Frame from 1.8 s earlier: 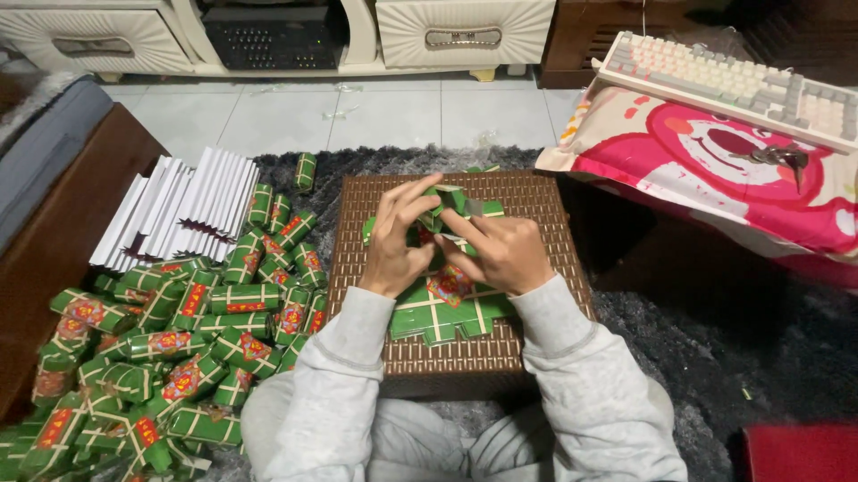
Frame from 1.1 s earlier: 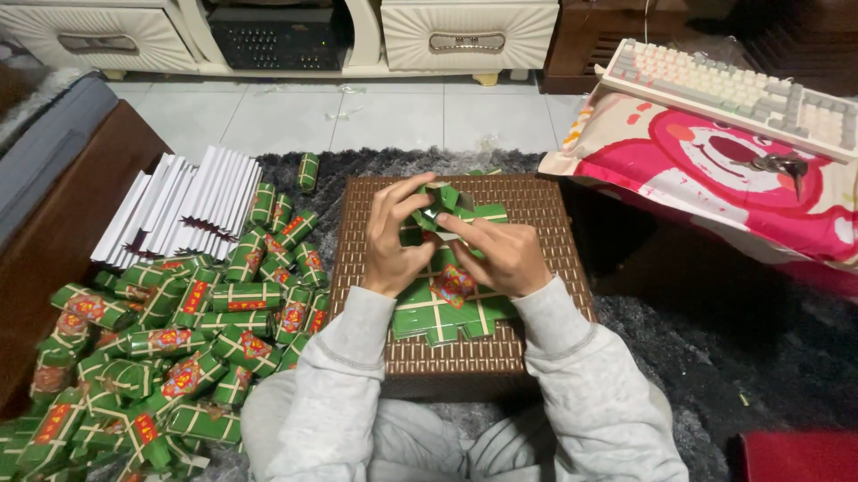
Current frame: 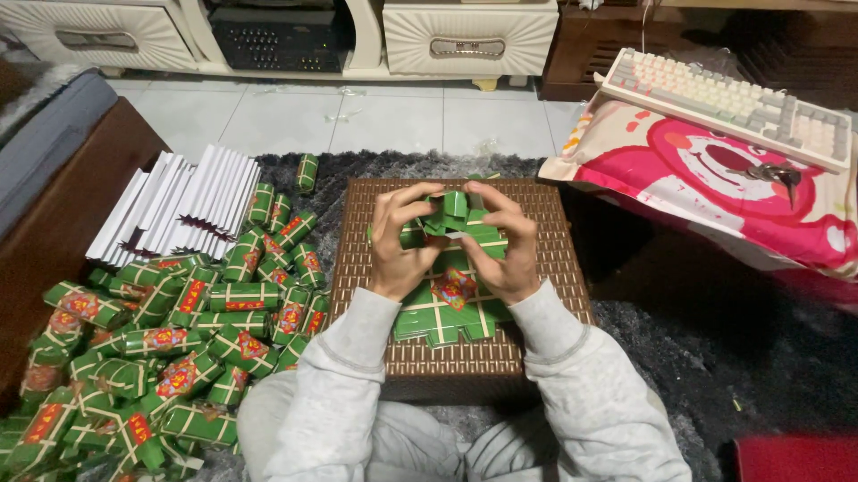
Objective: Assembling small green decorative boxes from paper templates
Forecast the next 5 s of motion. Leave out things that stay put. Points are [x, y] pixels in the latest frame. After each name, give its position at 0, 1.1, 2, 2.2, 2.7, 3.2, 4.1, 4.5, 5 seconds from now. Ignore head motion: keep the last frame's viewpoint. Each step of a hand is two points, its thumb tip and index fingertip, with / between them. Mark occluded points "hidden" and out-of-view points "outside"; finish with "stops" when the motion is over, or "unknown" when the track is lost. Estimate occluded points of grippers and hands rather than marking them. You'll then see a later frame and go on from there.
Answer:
green cylindrical paper box: [446, 218] [453, 209] [436, 200] [439, 198] [446, 195] [441, 201] [440, 208] [442, 209] [453, 211]
left hand: [447, 226]/[437, 209] [457, 238]/[428, 188] [443, 213]/[408, 217] [454, 221]/[421, 219] [445, 220]/[416, 216] [444, 222]/[409, 178] [440, 232]/[424, 198] [442, 231]/[430, 191] [432, 221]/[443, 192]
right hand: [462, 232]/[481, 215] [471, 220]/[485, 187] [456, 224]/[466, 204] [458, 229]/[470, 207] [463, 222]/[482, 201] [452, 230]/[472, 188] [452, 231]/[467, 188] [454, 237]/[458, 197] [468, 225]/[470, 206]

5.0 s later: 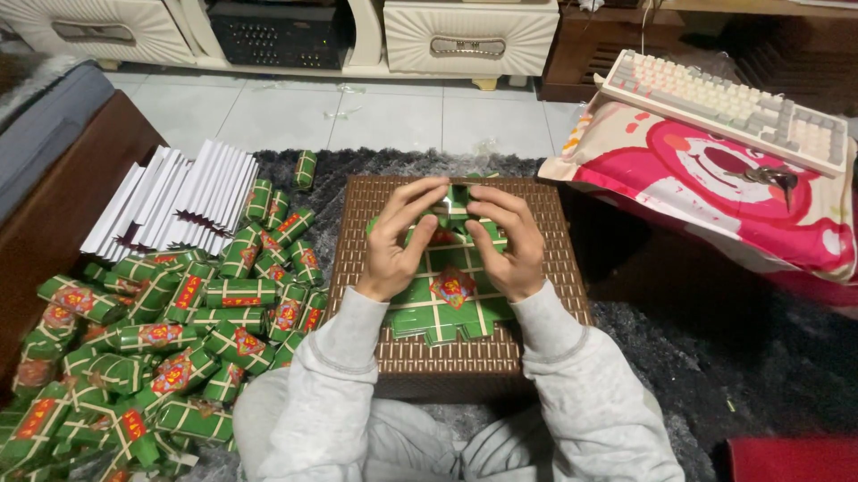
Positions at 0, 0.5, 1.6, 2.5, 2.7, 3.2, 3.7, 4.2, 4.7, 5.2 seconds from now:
green cylindrical paper box: [454, 208] [459, 211] [456, 212] [457, 171] [460, 174] [466, 179] [454, 183] stops
left hand: [434, 217]/[445, 188] [451, 222]/[454, 211] [443, 222]/[455, 218] [441, 209]/[442, 203] [439, 209]/[440, 207] [444, 215]/[448, 213] [442, 214]/[440, 216] [440, 213]/[440, 217] [444, 215]/[444, 218] [452, 223]/[448, 227]
right hand: [469, 222]/[472, 203] [470, 217]/[474, 208] [484, 223]/[469, 207] [453, 224]/[455, 226] [455, 221]/[458, 218] [460, 220]/[461, 220] [460, 220]/[460, 219] [461, 221]/[459, 220] [464, 216]/[465, 215] [467, 214]/[468, 213]

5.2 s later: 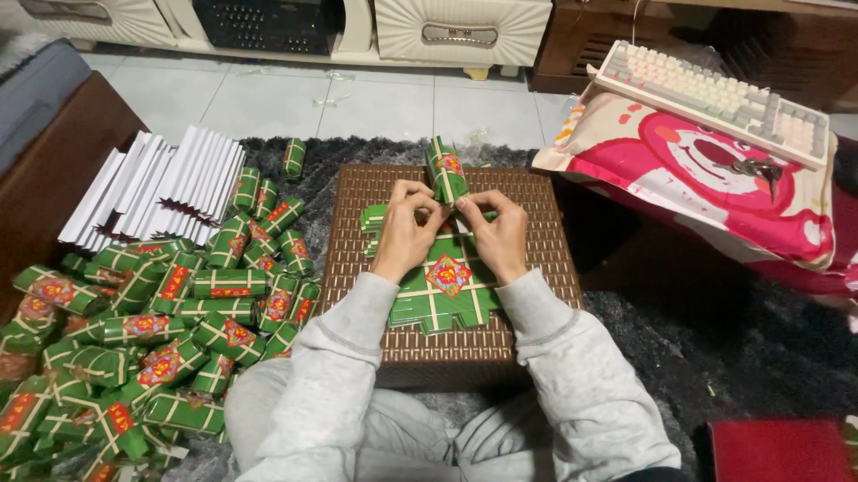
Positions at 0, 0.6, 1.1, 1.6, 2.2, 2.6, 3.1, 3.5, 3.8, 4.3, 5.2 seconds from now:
green cylindrical paper box: [446, 174] [444, 189] [438, 190] [439, 188] [434, 199] [431, 197] [434, 198] [434, 199] [435, 200] [415, 190] [448, 199]
left hand: [446, 210]/[441, 214] [442, 211]/[438, 159] [443, 209]/[423, 158] [436, 206]/[420, 154] [444, 220]/[423, 162] [429, 199]/[410, 159] [425, 196]/[411, 161] [425, 196]/[411, 162] [429, 198]/[414, 163] [394, 177]/[385, 158] [464, 219]/[444, 163]
right hand: [461, 200]/[462, 199] [471, 187]/[467, 170] [452, 205]/[457, 195] [460, 200]/[468, 185] [444, 223]/[449, 181] [447, 219]/[453, 181] [444, 220]/[453, 182] [443, 221]/[452, 183] [443, 221]/[453, 182] [438, 224]/[439, 198] [466, 207]/[477, 196]

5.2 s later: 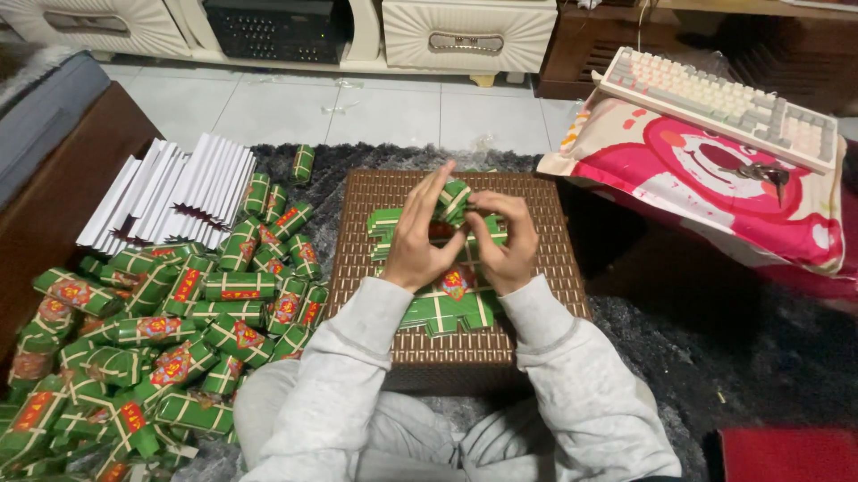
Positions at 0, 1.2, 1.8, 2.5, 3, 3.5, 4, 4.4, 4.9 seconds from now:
green cylindrical paper box: [452, 205] [457, 176] [454, 182] [450, 183] [457, 185] [462, 186] [458, 184] [436, 178] [463, 202]
left hand: [468, 225]/[448, 170] [449, 207]/[450, 197] [442, 209]/[436, 213] [446, 215]/[443, 217] [448, 217]/[446, 216] [455, 215]/[454, 218] [462, 221]/[454, 226] [439, 190]/[403, 176] [470, 242]/[452, 180]
right hand: [470, 212]/[480, 202] [469, 205]/[474, 197] [460, 210]/[464, 207] [463, 210]/[461, 207] [464, 209]/[464, 206] [466, 207]/[466, 207] [471, 206]/[471, 205] [466, 216]/[462, 218] [455, 219]/[473, 181]

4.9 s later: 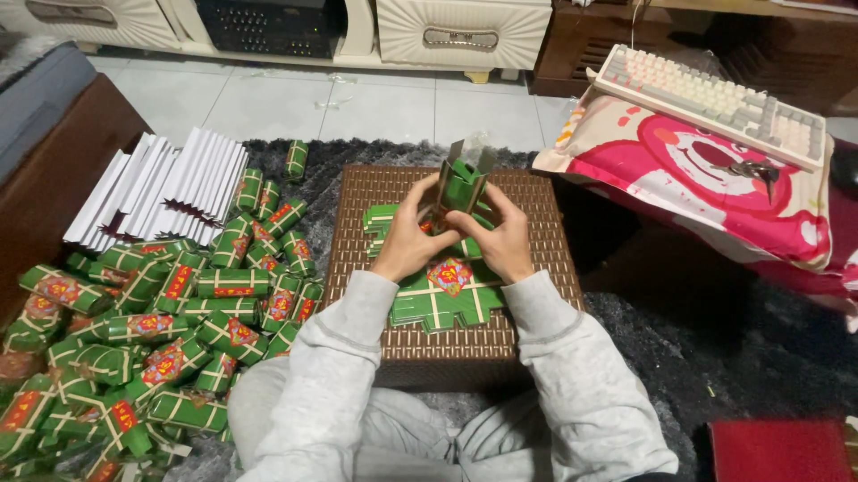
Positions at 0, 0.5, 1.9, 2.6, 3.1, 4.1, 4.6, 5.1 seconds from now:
green cylindrical paper box: [459, 197] [457, 199] [447, 201] [436, 196] [449, 207] stops
left hand: [465, 238]/[447, 176] [470, 226]/[439, 180] [438, 201]/[433, 184] [426, 194]/[414, 159] [440, 204]/[424, 176] [426, 202]/[435, 193] [446, 216]/[428, 190] [449, 219]/[438, 175]
right hand: [450, 214]/[468, 176] [460, 219]/[513, 183] [471, 212]/[505, 171] [464, 223]/[442, 212] [470, 212]/[460, 205] [467, 212]/[462, 205] [490, 197]/[499, 157] [482, 220]/[466, 213]

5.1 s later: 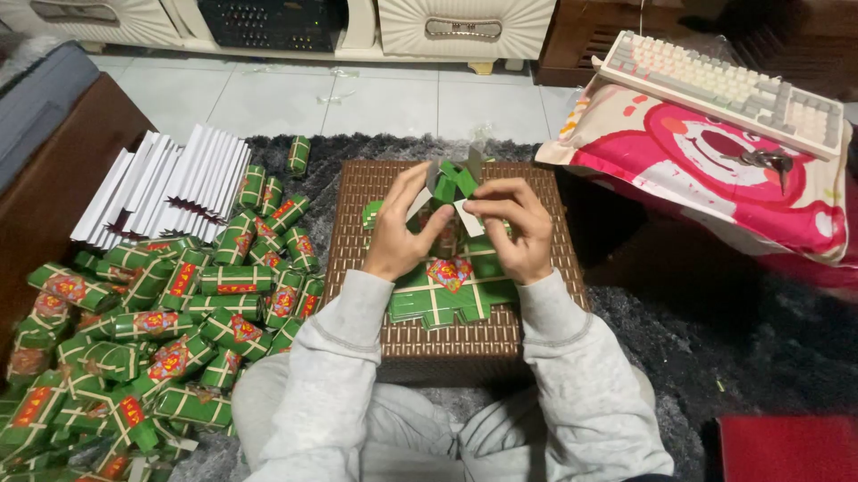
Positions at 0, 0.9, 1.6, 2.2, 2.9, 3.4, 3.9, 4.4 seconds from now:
left hand: [450, 212]/[439, 167] [467, 237]/[439, 163] [475, 242]/[412, 148] [454, 227]/[410, 154] [448, 218]/[442, 179] [430, 209]/[434, 187] [442, 219]/[440, 192] [431, 228]/[440, 192]
right hand: [484, 212]/[467, 205] [464, 214]/[463, 205] [480, 216]/[481, 211] [464, 216]/[455, 207] [460, 225]/[467, 188] [457, 216]/[463, 191] [462, 213]/[462, 200] [462, 214]/[457, 210]

